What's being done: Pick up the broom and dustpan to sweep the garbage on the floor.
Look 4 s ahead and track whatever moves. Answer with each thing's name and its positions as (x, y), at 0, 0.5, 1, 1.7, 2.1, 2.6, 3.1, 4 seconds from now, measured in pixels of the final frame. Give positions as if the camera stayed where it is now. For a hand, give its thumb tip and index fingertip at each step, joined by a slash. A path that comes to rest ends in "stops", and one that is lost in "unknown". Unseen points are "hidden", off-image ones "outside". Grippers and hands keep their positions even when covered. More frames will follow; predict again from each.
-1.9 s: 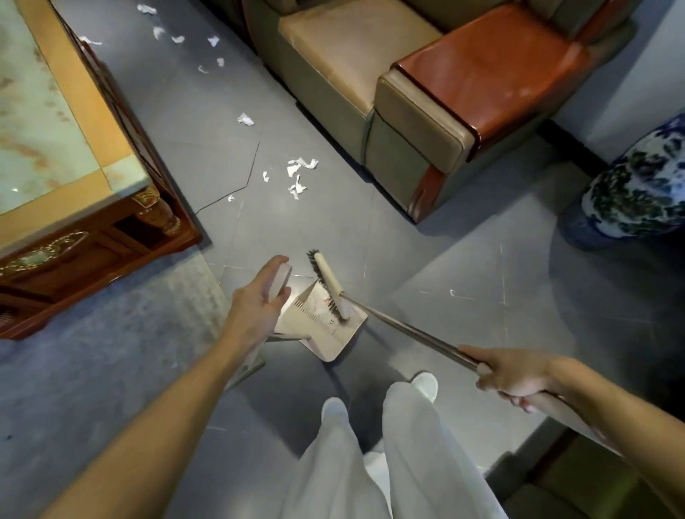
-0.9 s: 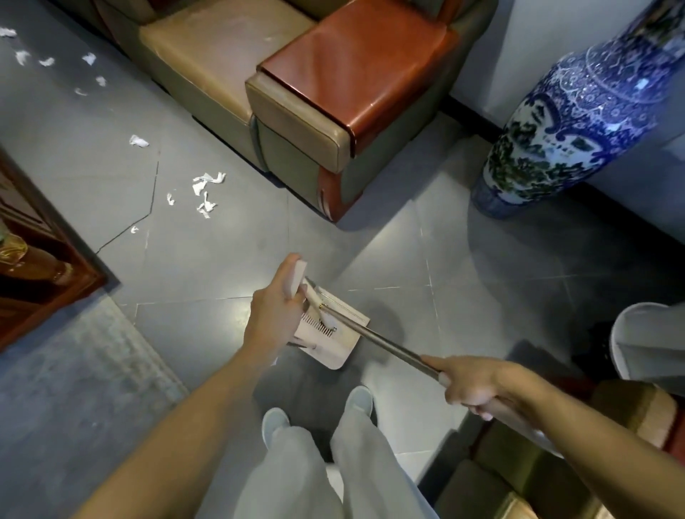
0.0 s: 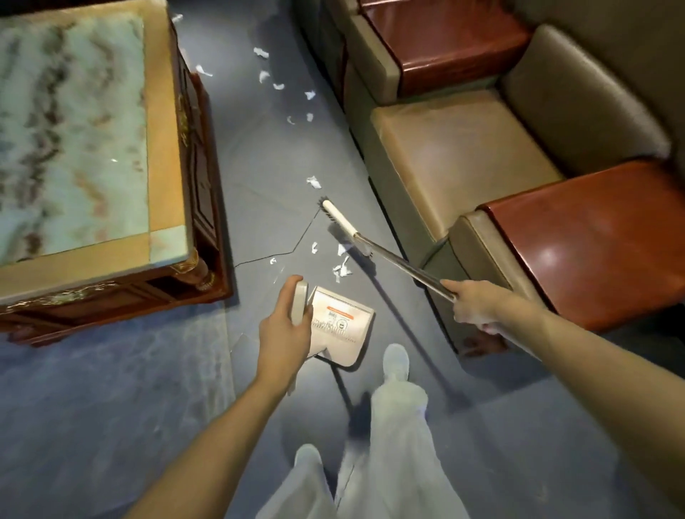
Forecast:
long-handled broom: (417, 274) (404, 220) (403, 219) (310, 246) (312, 207) (316, 249) (349, 142) (351, 94)
beige long-handled dustpan: (336, 326) (340, 236) (319, 231) (238, 247) (232, 249) (250, 247) (267, 181) (282, 65)
left hand: (311, 303)/(305, 277) (302, 225)/(296, 199) (281, 213)/(270, 185) (190, 220)/(177, 199) (189, 232)/(175, 215) (227, 230)/(218, 204) (238, 161)/(229, 138) (254, 48)/(250, 23)
right hand: (466, 303)/(440, 277) (444, 235)/(420, 220) (455, 226)/(416, 216) (346, 247)/(315, 247) (348, 213)/(320, 203) (351, 250)/(321, 249) (384, 149)/(360, 138) (380, 91)/(366, 97)

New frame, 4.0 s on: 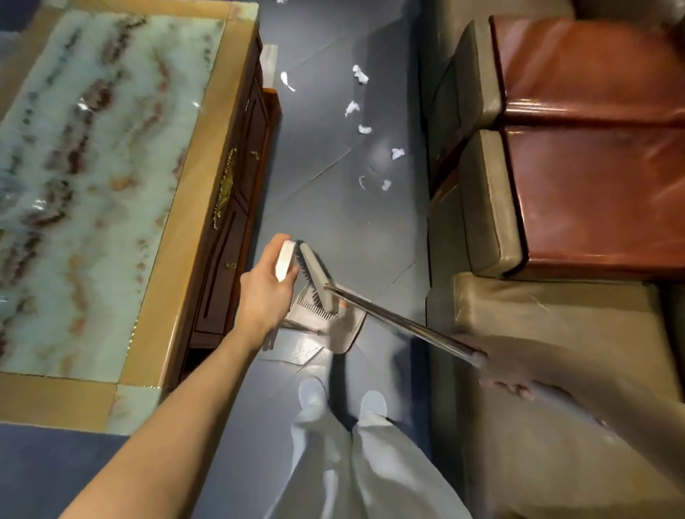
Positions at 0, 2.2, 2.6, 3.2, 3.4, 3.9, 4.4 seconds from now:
long-handled broom: (428, 334) (434, 76) (423, 2) outside outside outside outside
beige long-handled dustpan: (326, 318) hidden (355, 7) outside outside outside outside
right hand: (473, 378)/(451, 341) (466, 85)/(454, 84) (451, 7)/(436, 5) outside outside outside outside

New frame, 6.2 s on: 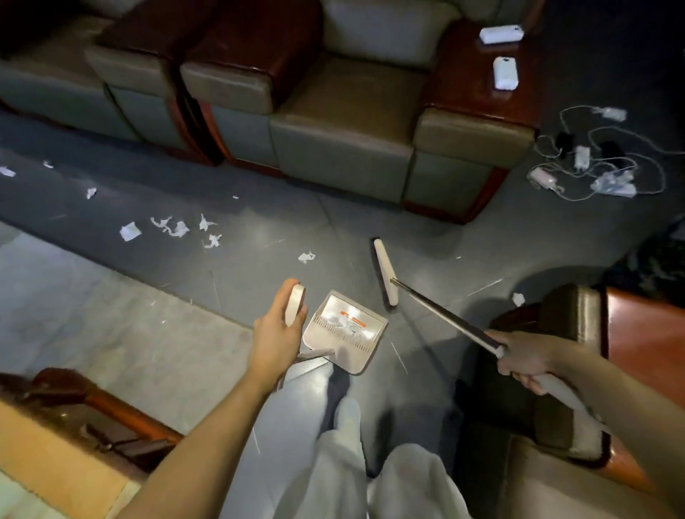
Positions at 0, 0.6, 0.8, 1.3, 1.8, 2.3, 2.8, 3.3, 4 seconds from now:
long-handled broom: (466, 327) (521, 285) (537, 272) (574, 243) (534, 213) (506, 238) (421, 180) (345, 182) (277, 120)
beige long-handled dustpan: (344, 332) (420, 266) (441, 248) (487, 208) (457, 201) (441, 208) (346, 197) (305, 184) (246, 152)

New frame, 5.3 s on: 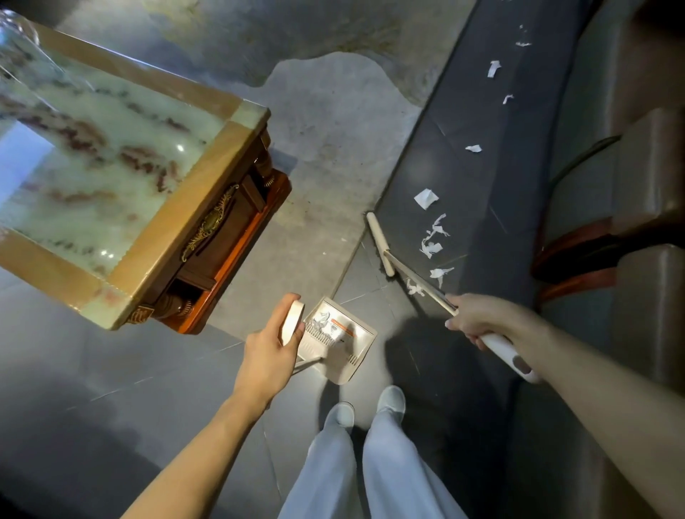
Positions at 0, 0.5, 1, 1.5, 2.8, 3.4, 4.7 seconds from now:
long-handled broom: (433, 294) (348, 272) (393, 279) (322, 340) (411, 342) (567, 347) (559, 314)
beige long-handled dustpan: (337, 340) (322, 331) (323, 339) (305, 366) (350, 372) (424, 354) (453, 263)
left hand: (301, 320)/(305, 298) (300, 320)/(300, 291) (302, 316)/(302, 288) (286, 369)/(283, 335) (316, 347)/(319, 325) (381, 308)/(394, 284) (447, 205)/(441, 179)
right hand: (452, 325)/(448, 301) (371, 291)/(361, 271) (428, 318)/(411, 282) (345, 360)/(331, 338) (432, 374)/(433, 350) (591, 387)/(586, 346) (578, 354)/(578, 317)

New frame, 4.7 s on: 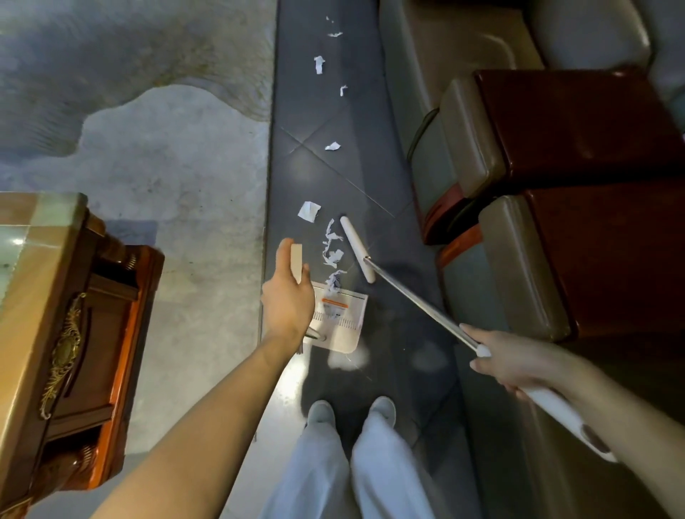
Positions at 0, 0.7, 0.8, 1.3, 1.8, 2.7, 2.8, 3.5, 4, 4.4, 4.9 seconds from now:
long-handled broom: (444, 322) (412, 238) (424, 244) (399, 186) (340, 219) (351, 272) (337, 284) (482, 355) (514, 383) (534, 326) (460, 124)
beige long-handled dustpan: (335, 319) (355, 243) (357, 244) (344, 246) (278, 285) (257, 312) (259, 311) (362, 328) (458, 361) (451, 293) (378, 119)
square white paper piece: (309, 211) (309, 211) (309, 211) (309, 211) (309, 211) (243, 286) (247, 284) (354, 299) (460, 333) hidden hidden
left hand: (304, 263)/(288, 237) (309, 212)/(300, 185) (312, 206)/(300, 180) (287, 232)/(271, 210) (222, 301)/(212, 274) (214, 274)/(201, 248) (218, 273)/(209, 246) (340, 292)/(339, 264) (447, 300)/(445, 270) (425, 237)/(413, 210) (355, 82)/(342, 63)
right hand: (470, 358)/(460, 316) (454, 250)/(424, 235) (466, 253)/(437, 238) (429, 198)/(408, 180) (378, 227)/(357, 216) (382, 297)/(362, 268) (368, 311)/(349, 281) (523, 400)/(500, 352) (550, 438)/(526, 387) (572, 364)/(540, 323) (481, 141)/(469, 121)

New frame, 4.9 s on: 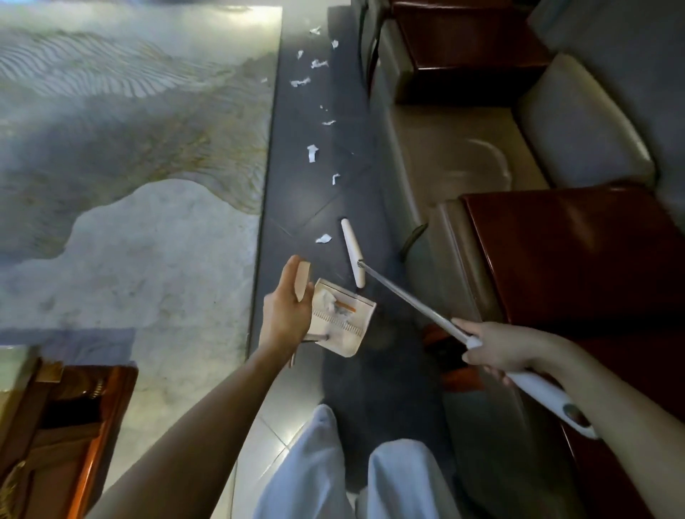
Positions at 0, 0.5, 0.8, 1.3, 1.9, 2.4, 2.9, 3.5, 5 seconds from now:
long-handled broom: (439, 320) (386, 184) (388, 188) (388, 110) (373, 83) (349, 42) (365, 12) (346, 10) outside
beige long-handled dustpan: (339, 318) (321, 207) (328, 178) (329, 109) (318, 68) (313, 33) (318, 5) outside outside
twisted white paper scrap: (301, 81) (301, 81) (301, 81) (301, 81) (301, 81) (301, 81) (301, 81) (301, 81) outside
left hand: (312, 278)/(298, 253) (288, 174)/(278, 159) (286, 147)/(277, 136) (295, 84)/(291, 70) (296, 48)/(291, 35) (285, 20)/(279, 5) outside outside outside
right hand: (464, 355)/(450, 311) (413, 198)/(400, 181) (420, 197)/(402, 187) (415, 117)/(400, 109) (396, 81)/(384, 81) (370, 41)/(357, 42) (389, 6)/(374, 12) (365, 3)/(356, 12) outside

